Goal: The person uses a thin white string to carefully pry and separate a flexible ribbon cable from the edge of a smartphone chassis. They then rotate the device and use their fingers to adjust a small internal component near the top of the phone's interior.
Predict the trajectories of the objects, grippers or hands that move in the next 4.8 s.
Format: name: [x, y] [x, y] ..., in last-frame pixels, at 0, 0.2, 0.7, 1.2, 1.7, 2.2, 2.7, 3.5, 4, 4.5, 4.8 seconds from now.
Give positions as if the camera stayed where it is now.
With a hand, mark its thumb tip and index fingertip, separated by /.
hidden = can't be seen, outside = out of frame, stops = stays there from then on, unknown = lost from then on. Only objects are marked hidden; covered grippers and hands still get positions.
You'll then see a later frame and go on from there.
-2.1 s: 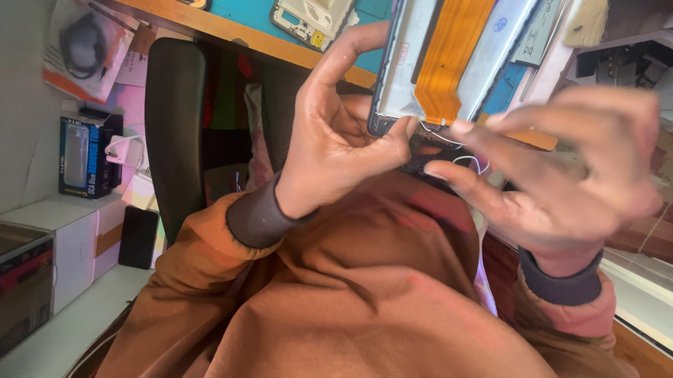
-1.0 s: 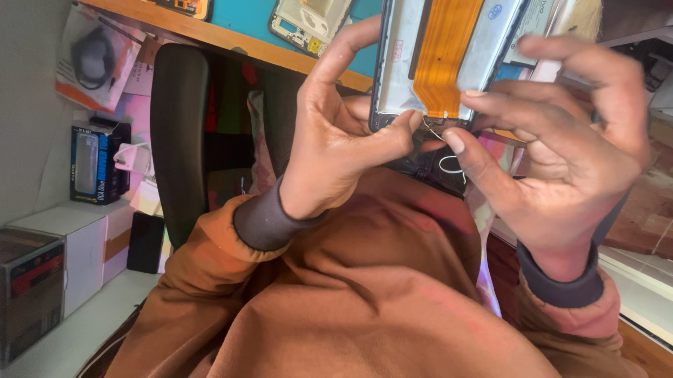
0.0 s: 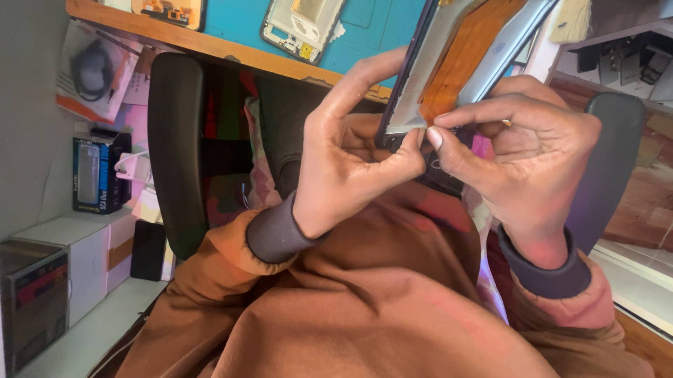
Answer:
open purple smartphone chassis: [470, 53] [469, 49] [455, 30] [454, 27] [458, 27] [464, 32] [454, 32] [450, 44] stops
thin white wire: [437, 162] [434, 159] [441, 151] [451, 147] [450, 149] [440, 145] [454, 148] [482, 122] stops
left hand: [422, 137]/[408, 60] [421, 131]/[408, 52] [412, 109]/[405, 27] [419, 103]/[405, 14] [420, 107]/[409, 15] [422, 108]/[416, 17] [420, 109]/[406, 18] [417, 123]/[394, 27] [411, 132]/[390, 26] [417, 129]/[395, 25] [419, 128]/[397, 20]
right hand: [438, 134]/[452, 110] [432, 133]/[447, 108] [435, 113]/[442, 93] [435, 109]/[439, 93] [437, 109]/[441, 90] [437, 109]/[441, 91] [447, 114]/[447, 96] [459, 136]/[462, 107] [454, 131]/[461, 107] stops

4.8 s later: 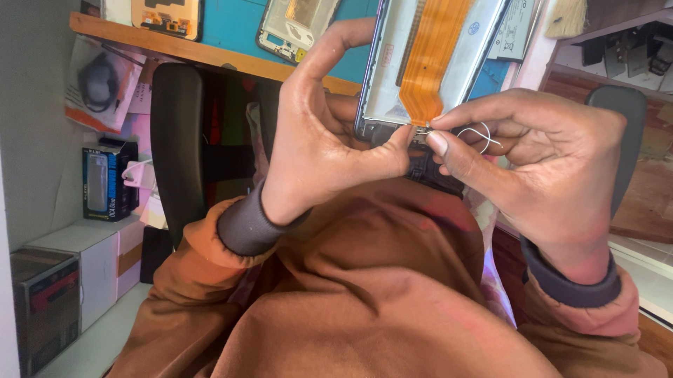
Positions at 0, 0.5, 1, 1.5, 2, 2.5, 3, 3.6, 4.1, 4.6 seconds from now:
thin white wire: [473, 129] [473, 129] [473, 114] [470, 120] [468, 120] [467, 119] [459, 122] [477, 115] [465, 110] [484, 82]
left hand: [406, 134]/[379, 28] [410, 134]/[384, 28] [406, 135]/[378, 23] [409, 129]/[374, 32] [405, 133]/[377, 32] [409, 134]/[381, 29] [414, 135]/[386, 37] [416, 145]/[396, 53] [417, 144]/[398, 50] [418, 121]/[379, 31]
right hand: [441, 134]/[445, 114] [440, 130]/[445, 112] [445, 124]/[453, 100] [439, 125]/[447, 100] [442, 129]/[448, 98] [444, 140]/[451, 99] [448, 117]/[451, 97] [476, 117]/[481, 96] [473, 116]/[477, 92] [440, 129]/[457, 73]

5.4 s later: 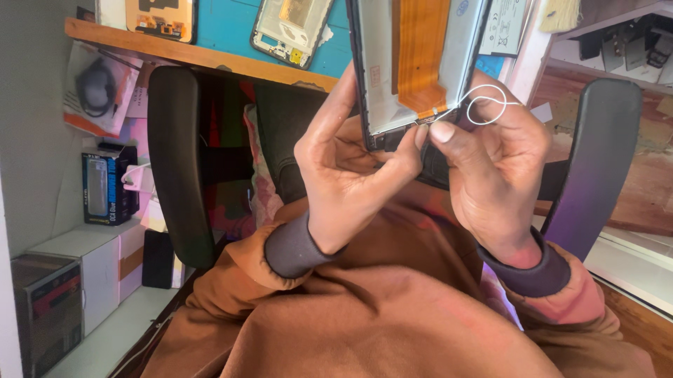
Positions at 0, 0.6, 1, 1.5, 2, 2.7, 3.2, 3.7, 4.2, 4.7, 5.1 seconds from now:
open purple smartphone chassis: [419, 47] [424, 45] [419, 43] [421, 41] [412, 40] [404, 41] [418, 42] [405, 38] [411, 40] stops
thin white wire: [481, 89] [471, 84] [468, 80] [466, 85] [462, 84] [466, 83] [468, 90] [457, 81] [478, 89] stops
left hand: [416, 137]/[361, 58] [421, 141]/[364, 66] [419, 140]/[359, 61] [422, 142]/[361, 68] [421, 141]/[360, 65] [415, 139]/[353, 66] [423, 140]/[362, 70] [419, 139]/[360, 65] [417, 141]/[360, 72] stops
right hand: [438, 126]/[442, 95] [439, 126]/[444, 117] [446, 130]/[455, 93] [442, 124]/[446, 89] [438, 124]/[442, 98] [441, 129]/[444, 108] [436, 125]/[440, 95] [433, 124]/[438, 94] [432, 127]/[433, 83] [433, 129]/[438, 72] [431, 124]/[436, 76]

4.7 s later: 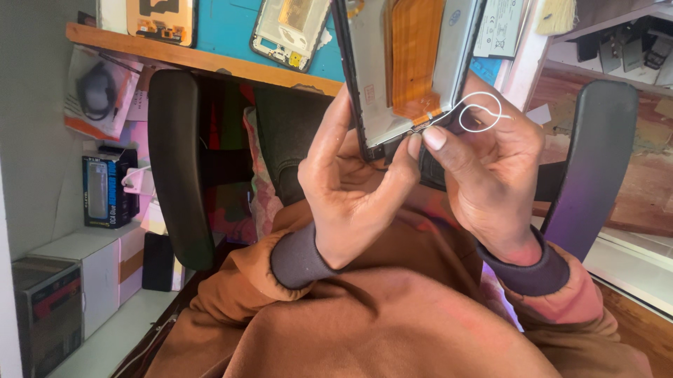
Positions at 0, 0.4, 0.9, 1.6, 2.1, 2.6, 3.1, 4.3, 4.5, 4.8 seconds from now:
thin white wire: [474, 93] [473, 95] [472, 101] [464, 92] [468, 96] [465, 95] [462, 102] [466, 98] [464, 99] [458, 97]
right hand: [429, 134]/[434, 78] [428, 130]/[432, 82] [426, 127]/[423, 91] [432, 126]/[429, 104] [447, 139]/[448, 102] [438, 127]/[433, 100] [436, 133]/[438, 109] [438, 138]/[438, 105] [433, 137]/[432, 112] [434, 137]/[434, 126]

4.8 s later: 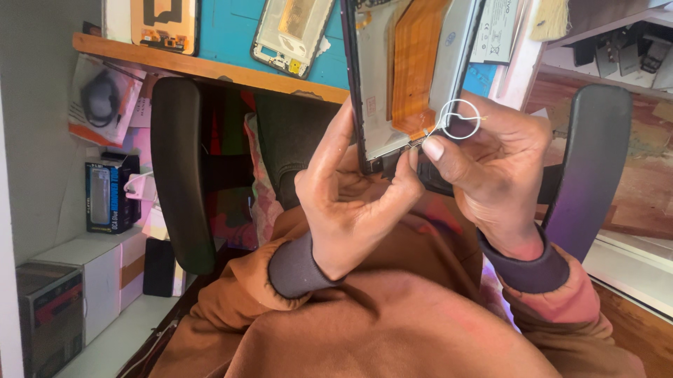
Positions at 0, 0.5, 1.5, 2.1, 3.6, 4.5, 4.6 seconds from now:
open purple smartphone chassis: [412, 58] [400, 59] [388, 61] [386, 60] [378, 60] [379, 53] [377, 52]
thin white wire: [454, 102] [452, 90] [468, 103] [477, 121] [483, 131] [468, 125] [466, 125]
left hand: [412, 158]/[359, 93] [407, 162]/[351, 90] [410, 149]/[348, 69] [409, 147]/[346, 66] [409, 157]/[333, 81] [399, 142]/[327, 81] [395, 144]/[325, 86]
right hand: [431, 141]/[431, 130] [426, 134]/[430, 120] [457, 120]/[472, 116] [465, 133]/[492, 122] [482, 130]/[501, 135] [432, 145]/[470, 146] [433, 147]/[471, 146]

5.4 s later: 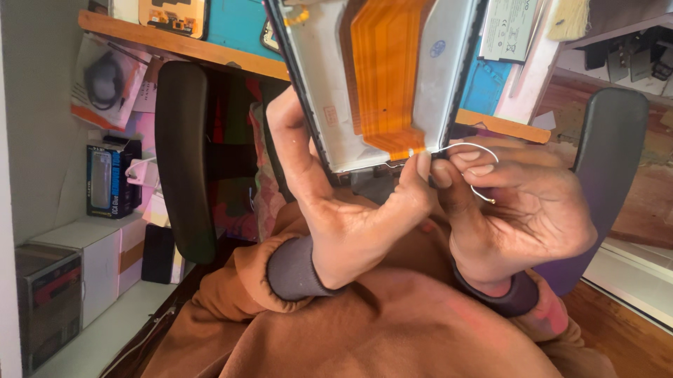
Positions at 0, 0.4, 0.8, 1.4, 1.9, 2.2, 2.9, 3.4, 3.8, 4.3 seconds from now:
open purple smartphone chassis: [381, 58] [369, 58] [346, 59] [377, 55] [389, 66] [380, 65] [441, 97] [425, 101] [380, 94] [349, 70]
thin white wire: [487, 150] [495, 147] [486, 148] [452, 124] [452, 119] [461, 117] [462, 119] [460, 120] [456, 122] [450, 125]
left hand: [421, 162]/[327, 98] [420, 157]/[323, 87] [412, 152]/[306, 78] [415, 149]/[334, 119] [409, 150]/[344, 128] [410, 150]/[344, 121] [396, 153]/[390, 105] [408, 157]/[370, 118] [412, 157]/[314, 123] [411, 149]/[296, 114]
right hand: [446, 154]/[489, 155] [477, 138]/[491, 129] [475, 144]/[483, 141] [439, 138]/[440, 113] [433, 136]/[437, 117] [439, 135]/[442, 116] [442, 139]/[447, 121] [438, 141]/[446, 132] [433, 141]/[442, 126] [428, 141]/[435, 123]

